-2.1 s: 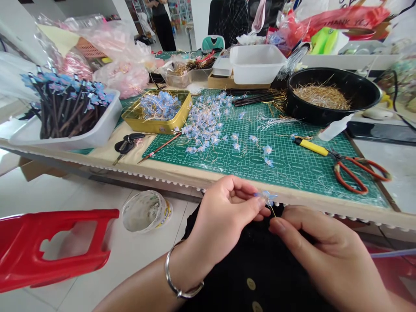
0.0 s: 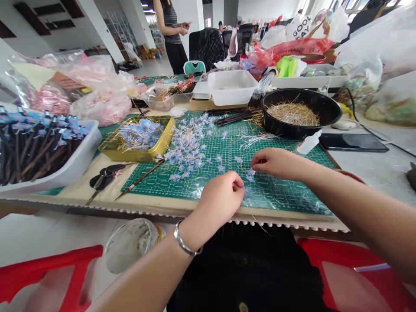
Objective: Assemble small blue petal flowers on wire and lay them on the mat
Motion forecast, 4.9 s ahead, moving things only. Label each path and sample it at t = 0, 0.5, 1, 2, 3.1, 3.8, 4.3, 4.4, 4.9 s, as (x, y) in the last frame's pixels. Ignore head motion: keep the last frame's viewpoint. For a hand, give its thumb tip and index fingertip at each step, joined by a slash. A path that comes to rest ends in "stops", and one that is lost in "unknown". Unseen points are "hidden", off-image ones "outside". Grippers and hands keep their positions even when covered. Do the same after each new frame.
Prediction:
blue petal flower on gold wire: hidden hidden hidden (273, 264) (267, 262) (262, 266) (276, 302) (275, 304) (278, 307)
small pearl bead: hidden hidden hidden (271, 271) (267, 263) (260, 265) (268, 298) (269, 298) (274, 302)
left hand: (243, 188)/(243, 189) (249, 172)/(253, 166) (243, 168)/(249, 169) (276, 257)/(266, 254) (271, 269)/(259, 259) (260, 275)/(252, 270) (255, 285)/(272, 291) (257, 288)/(272, 292) (277, 301)/(275, 290)
right hand: (247, 168)/(253, 170) (248, 169)/(254, 170) (294, 153)/(298, 155) (279, 273)/(277, 286) (275, 263)/(282, 286) (261, 270)/(263, 285) (301, 308)/(277, 287) (287, 304)/(276, 305) (277, 311)/outside

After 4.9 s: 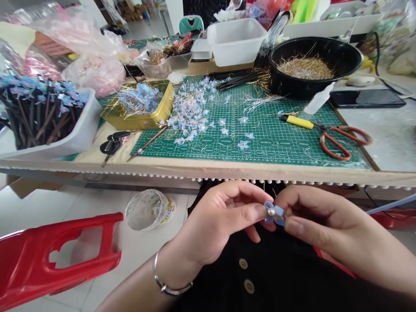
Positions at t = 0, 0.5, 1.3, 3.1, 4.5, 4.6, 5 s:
blue petal flower on gold wire: (274, 214) (267, 214) (250, 208) (269, 194) (267, 201) (267, 202) (260, 191)
red-handled scissors: (340, 139) (340, 139) (340, 139) (306, 237) (296, 243) (294, 242) (339, 213)
small pearl bead: (271, 211) (264, 211) (250, 204) (265, 197) (263, 209) (264, 210) (255, 198)
left hand: (274, 208)/(273, 203) (269, 209)/(265, 206) (260, 206)/(249, 195) (266, 190)/(262, 190) (265, 192)/(257, 199) (265, 191)/(258, 198) (255, 182)/(253, 186)
right hand: (273, 216)/(275, 226) (294, 205)/(277, 202) (282, 187)/(276, 194) (276, 253)/(271, 234) (280, 252)/(270, 218) (278, 243)/(271, 215) (302, 192)/(298, 182)

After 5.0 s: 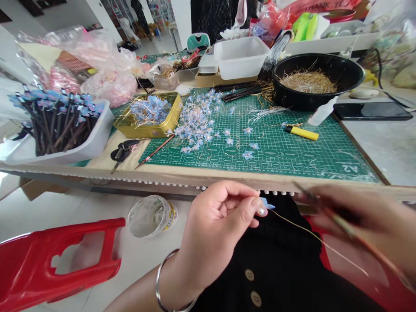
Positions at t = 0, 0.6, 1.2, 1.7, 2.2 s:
red-handled scissors: (348, 230) (339, 156) stops
small pearl bead: (262, 211) (266, 206) stops
left hand: (262, 196)/(259, 199) (264, 196)/(264, 198) (277, 211)/(264, 199) (282, 214)/(269, 208) (277, 214)/(267, 203)
right hand: (309, 205)/(304, 194) (305, 182)/(298, 179) (282, 207)/(279, 216) (283, 211)/(279, 222) (288, 212)/(289, 224)

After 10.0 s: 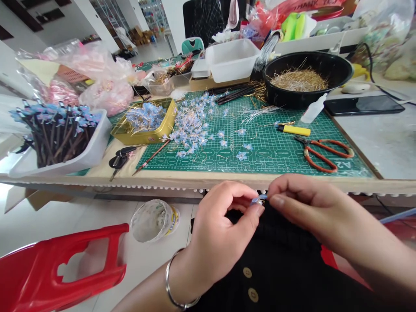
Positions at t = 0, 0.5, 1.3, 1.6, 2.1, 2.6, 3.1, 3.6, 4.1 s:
blue petal flower on gold wire: (260, 198) (258, 196) (256, 197) (255, 199) (252, 197) (251, 198) (249, 200) (247, 199) (245, 197)
small pearl bead: (259, 203) hidden hidden (256, 206) (254, 205) (252, 205) (250, 206) (248, 206) (247, 204)
left hand: (261, 204)/(260, 200) (256, 201)/(259, 198) (251, 204)/(257, 203) (254, 199)/(251, 201) (246, 203)/(249, 204) (249, 201)/(247, 201) (250, 199)/(245, 200) (250, 196)/(244, 199) (246, 194)/(239, 195)
right hand: (269, 195)/(273, 210) (257, 191)/(262, 198) (262, 201)/(260, 208) (264, 200)/(266, 211) (259, 201)/(258, 208) (258, 199)/(258, 210) (258, 201)/(260, 213) (245, 203)/(263, 219) (253, 198)/(265, 222)

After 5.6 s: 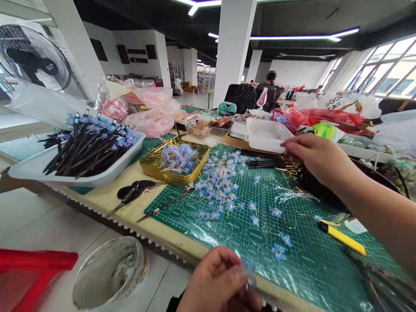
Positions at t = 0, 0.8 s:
right hand: (283, 146)/(279, 152) outside

